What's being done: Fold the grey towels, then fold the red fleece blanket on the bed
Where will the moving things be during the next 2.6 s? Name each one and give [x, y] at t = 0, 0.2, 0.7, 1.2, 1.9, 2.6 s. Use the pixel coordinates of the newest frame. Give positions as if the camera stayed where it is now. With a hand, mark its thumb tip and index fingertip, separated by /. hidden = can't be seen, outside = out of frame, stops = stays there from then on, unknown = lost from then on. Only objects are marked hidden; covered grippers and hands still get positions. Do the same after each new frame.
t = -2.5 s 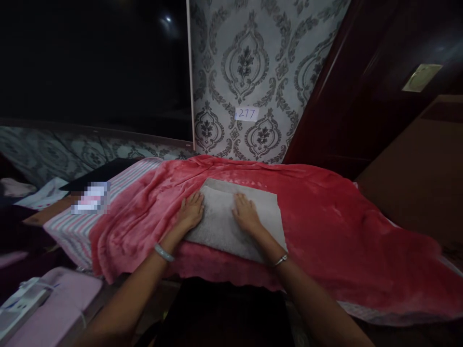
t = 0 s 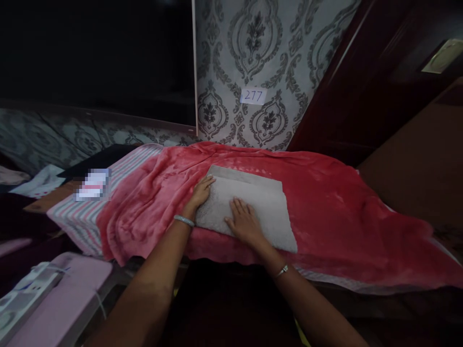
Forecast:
left hand: [208, 186]/[215, 180] [208, 186]/[216, 179] [207, 185]/[214, 178] [207, 182]/[207, 174] [210, 174]/[209, 173] [221, 186]/[218, 176]
right hand: [226, 218]/[230, 203] [254, 222]/[259, 208] [281, 227]/[285, 215] unknown

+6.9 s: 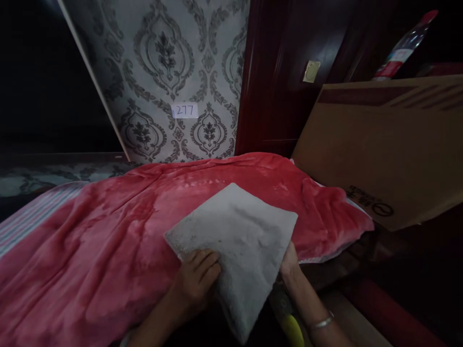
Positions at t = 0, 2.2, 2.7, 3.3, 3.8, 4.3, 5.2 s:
grey towel: [237, 247] hidden [203, 227] [204, 225] [200, 222] stops

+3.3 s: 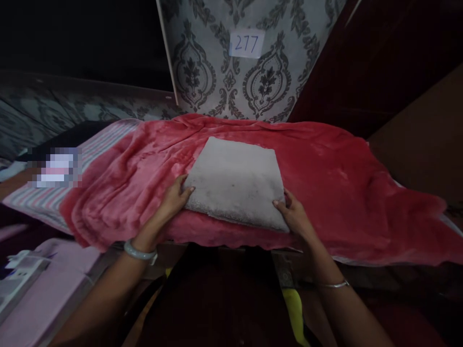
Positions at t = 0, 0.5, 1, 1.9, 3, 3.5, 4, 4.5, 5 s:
left hand: [193, 186]/[189, 176] [215, 218]/[220, 204] [216, 211]/[224, 211] [236, 216]/[239, 217] [239, 215]/[238, 221] [239, 218]/[241, 223] [248, 218]/[251, 222] [246, 227]/[250, 227] [231, 212]/[236, 195]
right hand: [272, 200]/[273, 187] [251, 224]/[249, 204] [256, 218]/[241, 204] [257, 213]/[243, 200] [248, 151]/[249, 145] [249, 150]/[249, 145] [249, 151]/[250, 145] [250, 150]/[249, 146] [245, 184]/[243, 171]

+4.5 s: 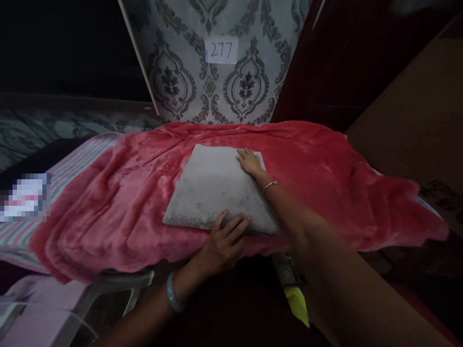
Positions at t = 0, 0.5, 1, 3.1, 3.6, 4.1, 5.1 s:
grey towel: [219, 188] [223, 185] [223, 186] [241, 168] outside hidden hidden
left hand: [241, 236]/[245, 235] [224, 221]/[228, 203] [226, 234]/[230, 213] unknown
right hand: [237, 155]/[236, 151] [236, 189]/[233, 176] [277, 218]/[282, 198] [285, 213]/[286, 197] unknown

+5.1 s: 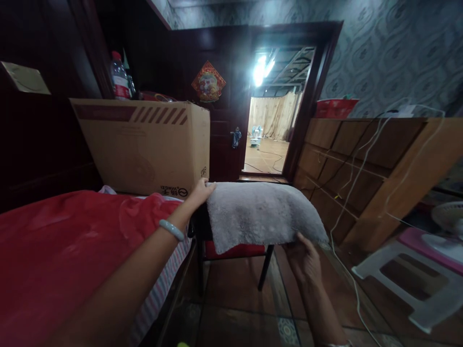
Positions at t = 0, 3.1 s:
grey towel: [262, 214] [243, 231]
right hand: [301, 232]/[298, 227] [147, 303]/[153, 299]

